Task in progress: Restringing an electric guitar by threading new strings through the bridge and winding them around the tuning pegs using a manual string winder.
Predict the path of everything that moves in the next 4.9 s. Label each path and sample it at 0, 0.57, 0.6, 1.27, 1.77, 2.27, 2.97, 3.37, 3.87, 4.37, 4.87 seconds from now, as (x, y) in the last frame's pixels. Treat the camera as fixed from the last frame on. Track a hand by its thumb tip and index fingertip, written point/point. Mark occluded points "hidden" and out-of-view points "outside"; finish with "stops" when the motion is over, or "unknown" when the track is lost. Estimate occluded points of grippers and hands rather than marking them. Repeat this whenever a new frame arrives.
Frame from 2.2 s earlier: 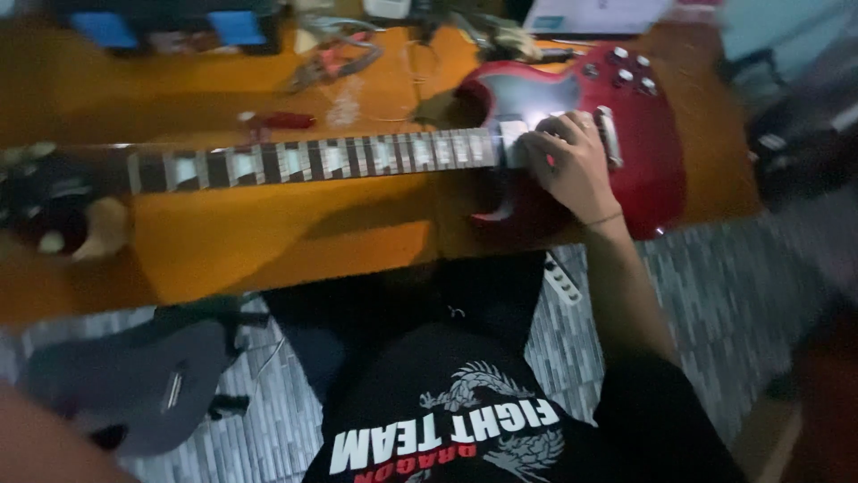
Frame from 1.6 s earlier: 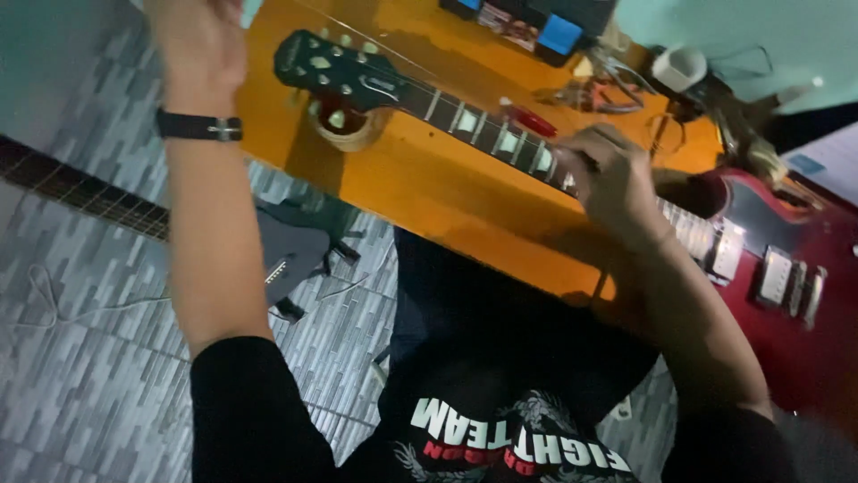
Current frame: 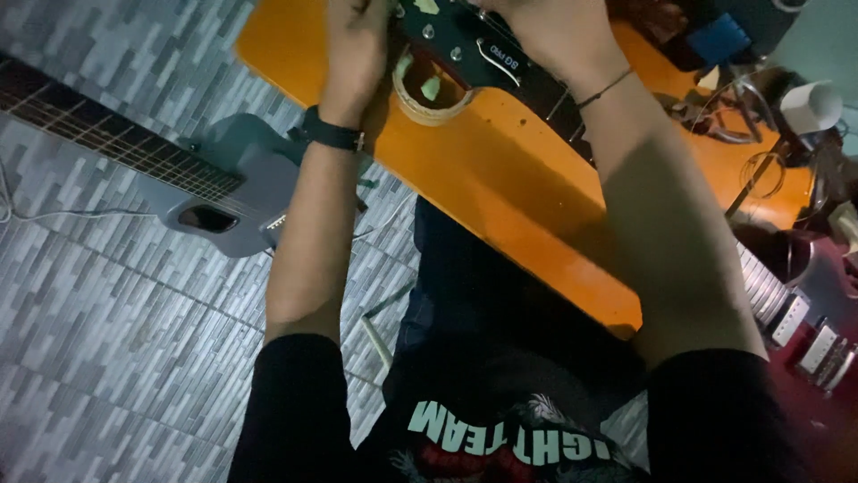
thin metal guitar string: hidden hidden hidden (544, 61) (525, 38) hidden hidden hidden hidden hidden (529, 48)
left hand: outside/(392, 3) (380, 39)/(391, 36) (379, 37)/(390, 33) outside outside outside outside outside outside outside outside
right hand: (483, 3)/outside (496, 50)/(515, 42) (499, 51)/(517, 42) outside outside outside outside outside outside (441, 24)/outside outside

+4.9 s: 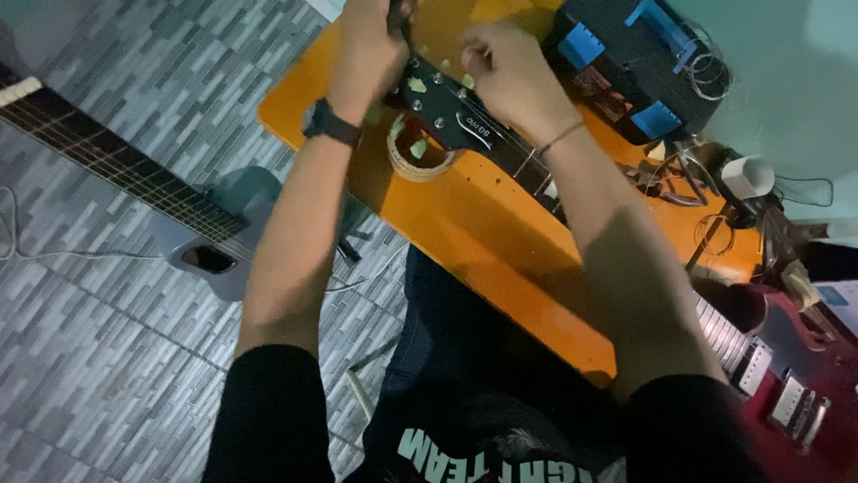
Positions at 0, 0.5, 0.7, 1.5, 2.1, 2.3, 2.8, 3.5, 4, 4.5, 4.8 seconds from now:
red plastic string winder: (597, 192) (597, 192) (597, 192) (599, 189) (537, 112) (526, 101) (495, 127) (525, 90) (461, 23) (436, 31) (439, 42)
thin metal guitar string: (503, 131) (502, 130) (504, 129) (510, 137) (487, 117) (484, 114) (456, 99) (507, 141) stops
left hand: (404, 23)/(412, 18) (387, 44)/(398, 51) (387, 58)/(400, 55) (410, 49)/(395, 58) (404, 41)/(404, 50) (402, 38)/(401, 50) (399, 42)/(398, 47) (391, 36)/(393, 38) (391, 38)/(391, 43) stops
right hand: (474, 61)/(458, 50) (433, 36)/(436, 43) (502, 58)/(490, 46) (596, 185)/(599, 187) (502, 129)/(505, 122) (500, 114)/(494, 115) (481, 131)/(478, 116) (507, 113)/(496, 82) (471, 28)/(450, 17) (444, 41)/(427, 39) (450, 39)/(442, 42)

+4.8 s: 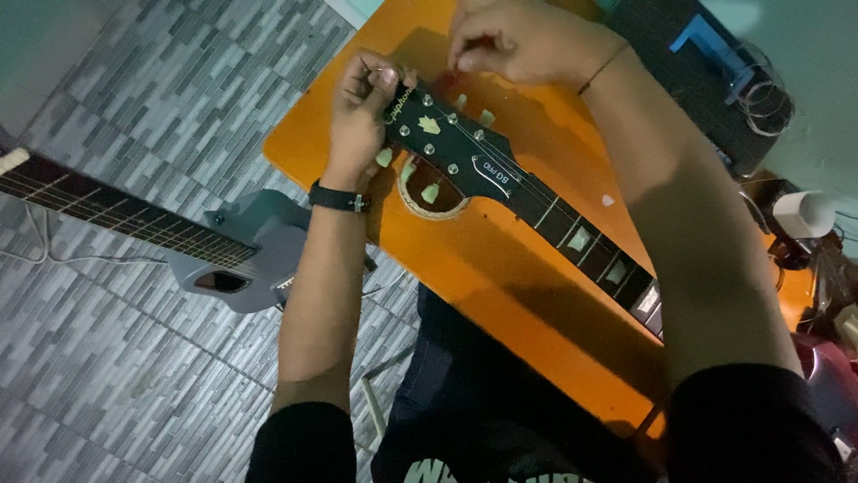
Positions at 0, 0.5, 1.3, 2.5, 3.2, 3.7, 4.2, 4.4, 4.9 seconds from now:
red plastic string winder: (450, 74) (449, 70) (427, 51) (429, 61) (443, 65) (462, 87) (453, 70) (424, 55) (450, 71)
left hand: (394, 70)/(393, 75) (394, 72)/(396, 78) (394, 70)/(396, 76) (398, 71)/(400, 79) (402, 71)/(404, 74) (406, 71)/(410, 67) stops
right hand: (465, 66)/(455, 67) (458, 68)/(441, 64) (433, 49)/(414, 44) (441, 51)/(423, 53) (453, 68)/(454, 82) (481, 81)/(465, 78) (471, 74)/(446, 77) (438, 50)/(415, 53) (468, 73)/(459, 81)

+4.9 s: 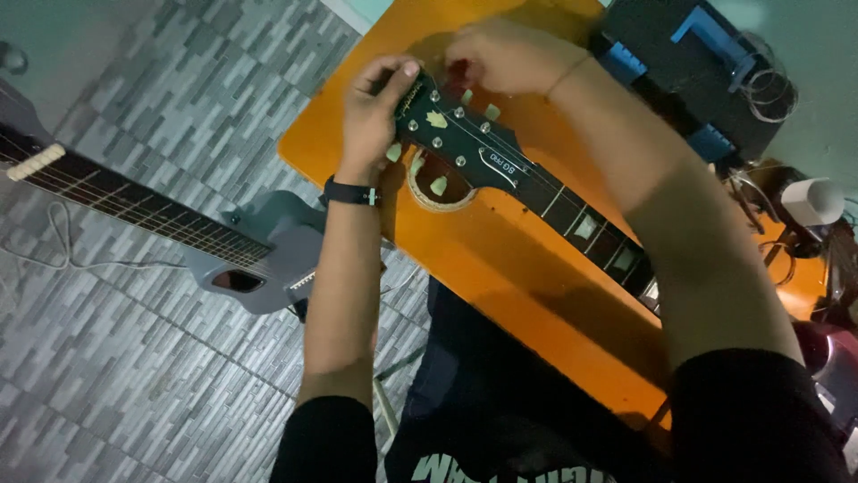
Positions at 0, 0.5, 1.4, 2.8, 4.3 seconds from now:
red plastic string winder: (456, 71) (481, 71) (453, 64) (621, 79) hidden
thin metal guitar string: (530, 169) (529, 172) (532, 172) hidden (653, 297)
left hand: (414, 70)/(418, 69) (413, 68)/(416, 69) (420, 76)/(425, 75) (399, 91)/(390, 78) (844, 443)/(842, 441)
right hand: (473, 72)/(465, 81) (493, 79)/(474, 78) (472, 68)/(457, 70) (612, 93)/(611, 67) outside

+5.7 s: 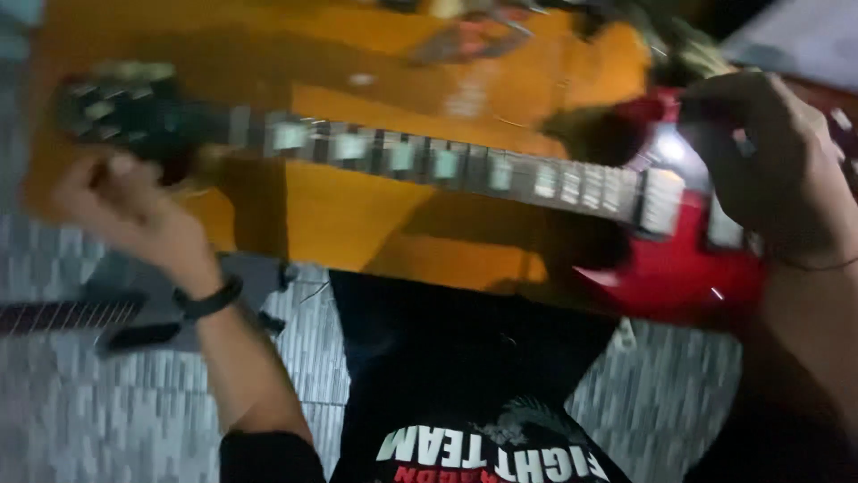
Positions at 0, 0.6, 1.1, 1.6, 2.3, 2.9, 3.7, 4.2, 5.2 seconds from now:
red plastic string winder: hidden (144, 12) (121, 37) (139, 48) (110, 53) (129, 52) (93, 22) (91, 39) (154, 38)
left hand: (126, 165)/(107, 163) (65, 158)/(42, 130) (63, 154)/(49, 120) (70, 140)/(78, 106) (28, 152)/(79, 107) (37, 145)/(73, 108) (44, 144)/(75, 106) (52, 136)/(86, 103) (38, 140)/(78, 101)
right hand: (687, 123)/(684, 98) outside/(137, 4) (100, 21)/(106, 30) (111, 24)/(140, 40) (90, 40)/(90, 49) (132, 47)/(137, 54) (103, 26)/(94, 36) (93, 31)/(85, 36) (163, 42)/(167, 52)

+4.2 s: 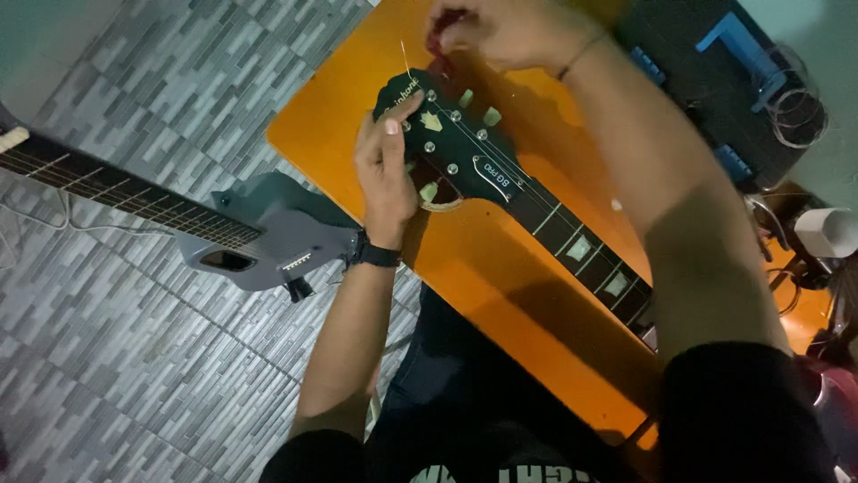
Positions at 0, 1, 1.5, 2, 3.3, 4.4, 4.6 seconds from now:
red plastic string winder: (441, 40) (483, 67) (439, 58) (486, 63) (485, 53) (488, 59) (481, 52)
right hand: (452, 39)/(434, 33) (491, 77)/(480, 81) (446, 52)/(428, 52) (487, 75)/(477, 76) (487, 67)/(470, 66) (491, 70)/(472, 66) (492, 51)/(474, 52)

